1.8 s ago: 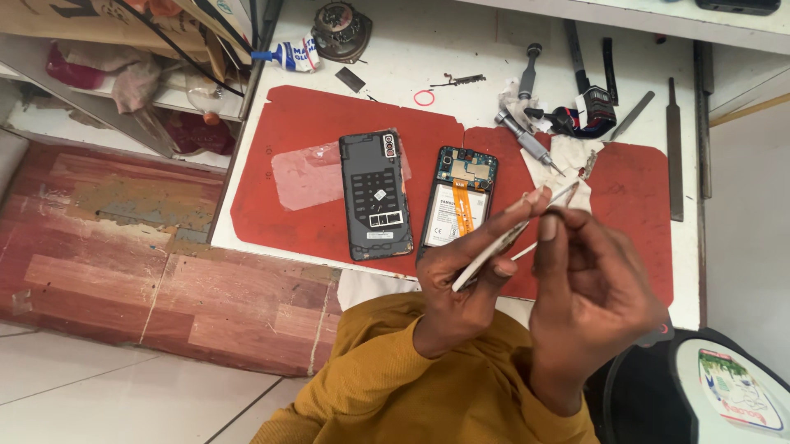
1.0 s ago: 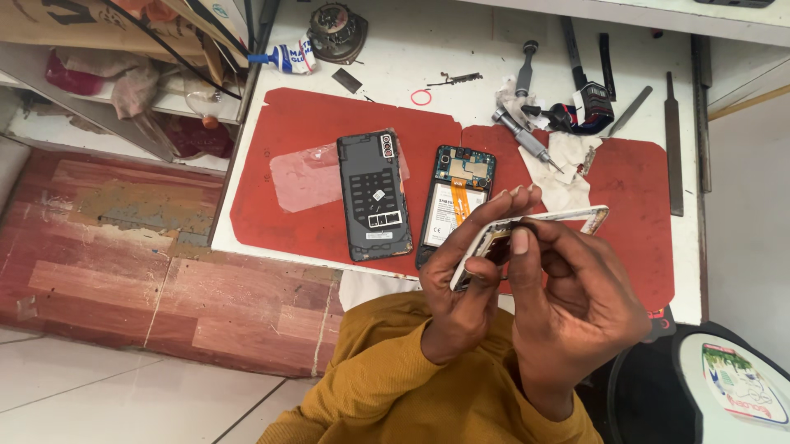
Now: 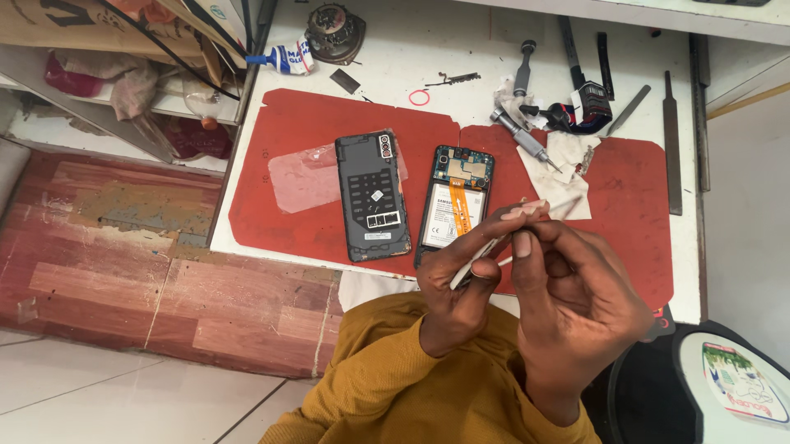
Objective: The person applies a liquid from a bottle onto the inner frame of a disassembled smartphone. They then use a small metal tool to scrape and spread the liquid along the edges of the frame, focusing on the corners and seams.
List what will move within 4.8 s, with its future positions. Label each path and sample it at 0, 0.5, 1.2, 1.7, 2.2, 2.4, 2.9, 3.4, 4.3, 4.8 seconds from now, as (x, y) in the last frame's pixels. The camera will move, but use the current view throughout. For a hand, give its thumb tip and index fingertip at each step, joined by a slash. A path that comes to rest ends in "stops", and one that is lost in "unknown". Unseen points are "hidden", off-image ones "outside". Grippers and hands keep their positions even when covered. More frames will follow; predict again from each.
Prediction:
white smartphone inner frame: (504, 243) (506, 239) (510, 240) (507, 241) (510, 238) (501, 243) (502, 243) (517, 257) (529, 255) (516, 263)
small dark metal scraper blade: hidden hidden (515, 227) (518, 228) (504, 228) (532, 227) (607, 225) (689, 224) (648, 230) (570, 196)
left hand: (492, 260)/(517, 215) (499, 260)/(513, 220) (491, 264)/(509, 211) (499, 254)/(510, 213) (496, 248)/(504, 202) (483, 255)/(492, 208) (457, 261)/(470, 204) (396, 234)/(414, 165) (374, 222)/(498, 167) (482, 282)/(541, 193)
right hand: (529, 237)/(544, 220) (533, 229)/(547, 211) (523, 236)/(538, 216) (524, 236)/(538, 216) (515, 235)/(528, 218) (531, 220)/(541, 204) (568, 201)/(578, 188) (681, 232)/(691, 213) (614, 228)/(612, 215) (597, 196)/(604, 185)

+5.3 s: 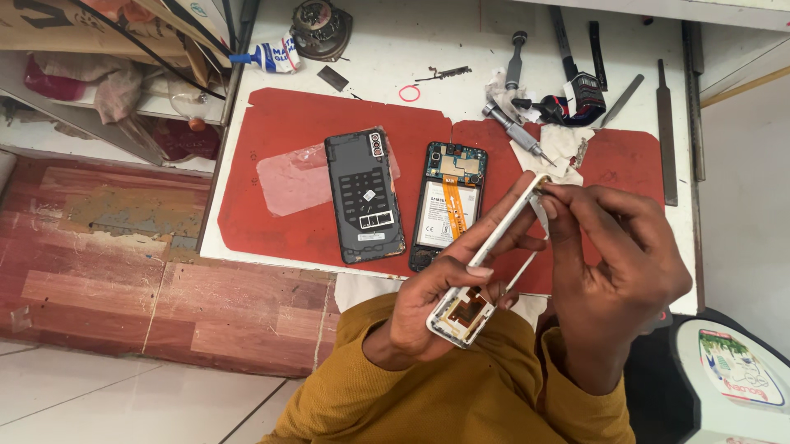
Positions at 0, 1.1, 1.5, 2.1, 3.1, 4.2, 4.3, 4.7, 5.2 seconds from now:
white smartphone inner frame: (492, 261) (491, 258) (488, 255) (485, 242) (486, 232) (482, 218) (485, 226) (489, 232) (486, 226)
small dark metal scraper blade: (539, 192) hidden hidden hidden hidden hidden hidden (490, 201) hidden
left hand: (479, 280)/(522, 191) (488, 233)/(522, 199) (483, 226)/(515, 191) (474, 212)/(507, 186) (463, 198)/(506, 182) (455, 191)/(505, 179) (460, 194)/(511, 185) (459, 200)/(502, 200) (455, 203)/(507, 190)
right hand: (553, 197)/(569, 184) (533, 202)/(546, 193) (528, 197)/(540, 187) (521, 193)/(527, 181) (489, 222)/(498, 211) (476, 238)/(482, 225) (487, 224)/(491, 213) (493, 220)/(500, 205) (481, 232)/(483, 219)

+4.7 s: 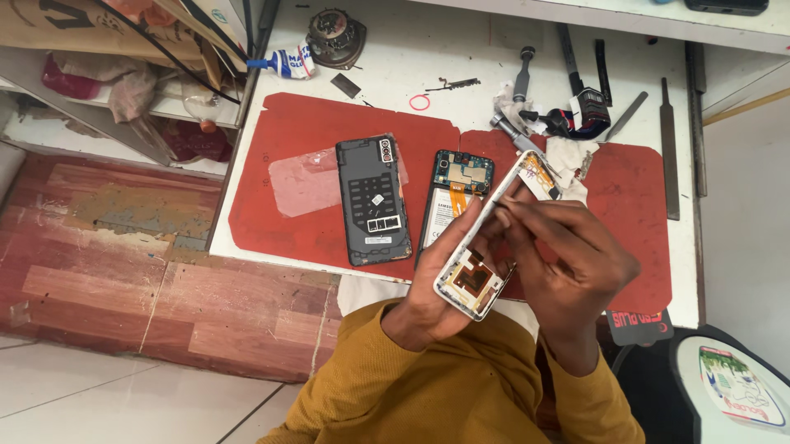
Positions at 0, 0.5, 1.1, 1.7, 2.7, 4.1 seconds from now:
white smartphone inner frame: (496, 234) (493, 229) (492, 236) (494, 247) (492, 251) (496, 228)
small dark metal scraper blade: (499, 203) hidden hidden (510, 205) (526, 190) hidden
left hand: (468, 203)/(510, 204) (464, 206)/(514, 195) (464, 210)/(512, 192) (474, 220)/(516, 199) (486, 234)/(512, 196) (467, 189)/(517, 172)
right hand: (501, 222)/(508, 208) (489, 234)/(492, 221) (504, 217)/(508, 202) (517, 214)/(527, 200) (528, 200)/(537, 193) (487, 244)/(491, 226)

